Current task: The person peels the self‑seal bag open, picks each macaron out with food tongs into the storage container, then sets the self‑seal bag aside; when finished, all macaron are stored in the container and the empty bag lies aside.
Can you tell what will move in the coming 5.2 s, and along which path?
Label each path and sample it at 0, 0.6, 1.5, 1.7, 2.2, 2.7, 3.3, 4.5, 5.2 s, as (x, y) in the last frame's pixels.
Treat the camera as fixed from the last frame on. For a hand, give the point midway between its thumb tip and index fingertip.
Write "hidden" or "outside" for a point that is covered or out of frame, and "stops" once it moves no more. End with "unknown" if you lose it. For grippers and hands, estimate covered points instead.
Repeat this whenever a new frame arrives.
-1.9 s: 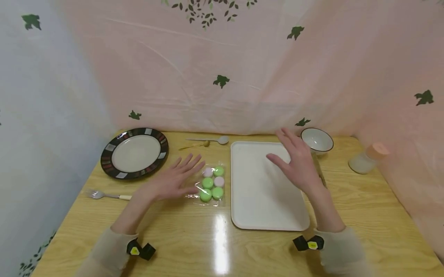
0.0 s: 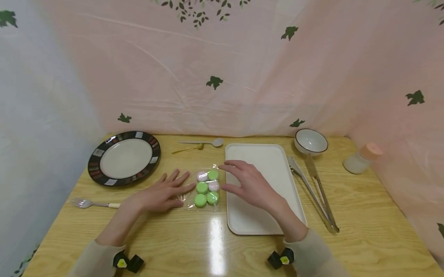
right hand: (220, 177) (215, 206) (218, 206) (218, 204) (220, 204) (217, 202) (223, 198) (219, 192) (221, 189)

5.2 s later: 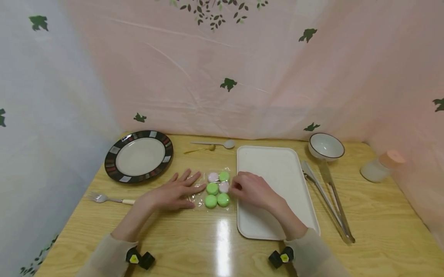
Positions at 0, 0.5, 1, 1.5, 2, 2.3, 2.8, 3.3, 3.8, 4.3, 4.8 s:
right hand: (232, 191) (233, 188) (231, 185) (235, 184) (231, 183) (234, 183) (238, 183) (241, 183) (258, 173) (311, 172) (330, 184)

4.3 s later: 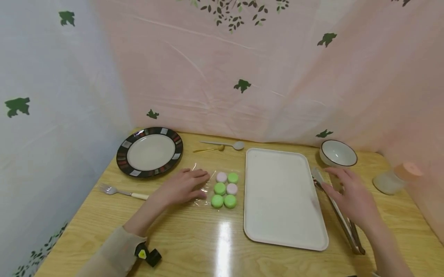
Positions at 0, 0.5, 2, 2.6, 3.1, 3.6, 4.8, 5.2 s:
metal food tongs: (341, 209) (341, 209) (341, 209) (341, 209) (343, 206) (332, 185) (283, 163) (282, 165)
right hand: (323, 178) (342, 191) (334, 199) (333, 200) (339, 195) (324, 173) (282, 169) (282, 170)

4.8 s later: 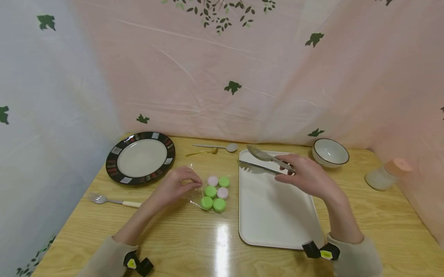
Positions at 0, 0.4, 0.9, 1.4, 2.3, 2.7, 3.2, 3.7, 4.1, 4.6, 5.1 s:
clear self-seal bag of macarons: (211, 193) (210, 193) (209, 193) (206, 190) (200, 187) stops
metal food tongs: (275, 165) (274, 167) (272, 169) (269, 173) (262, 182) (259, 184) (255, 184) (255, 181) (250, 182) (245, 183) (244, 182)
pink macaron: (223, 193) (221, 193) (220, 192) (215, 189) (208, 186) stops
green macaron: (224, 182) (222, 182) (222, 182) (216, 178) (210, 176) stops
left hand: (202, 186) (201, 184) (201, 185) (197, 178) (190, 172) stops
right hand: (275, 170) (274, 171) (273, 172) (270, 177) (256, 184) (254, 187) (249, 188) (250, 185) (244, 188) (239, 186) (239, 187)

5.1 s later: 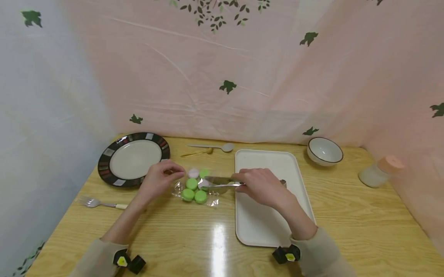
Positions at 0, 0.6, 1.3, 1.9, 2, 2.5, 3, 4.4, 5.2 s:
metal food tongs: (240, 182) (241, 183) (242, 182) (271, 174) (280, 171) (287, 169) (287, 169) (287, 170) (251, 178)
pink macaron: (203, 185) (204, 185) (205, 184) (234, 171) (244, 165) (251, 165) stops
right hand: (235, 187) (236, 187) (237, 186) (266, 177) (274, 173) (284, 169) (283, 170) (283, 171) (246, 180)

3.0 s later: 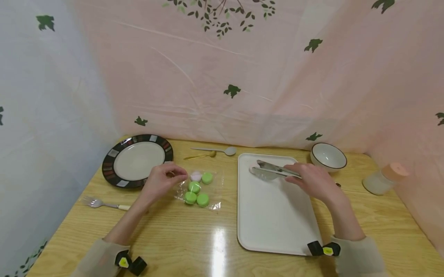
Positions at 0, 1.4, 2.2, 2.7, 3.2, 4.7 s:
metal food tongs: (290, 173) (291, 174) (254, 182) (246, 180) (243, 177) (242, 178)
right hand: (286, 175) (286, 176) (249, 183) (240, 185) (236, 181) (237, 182)

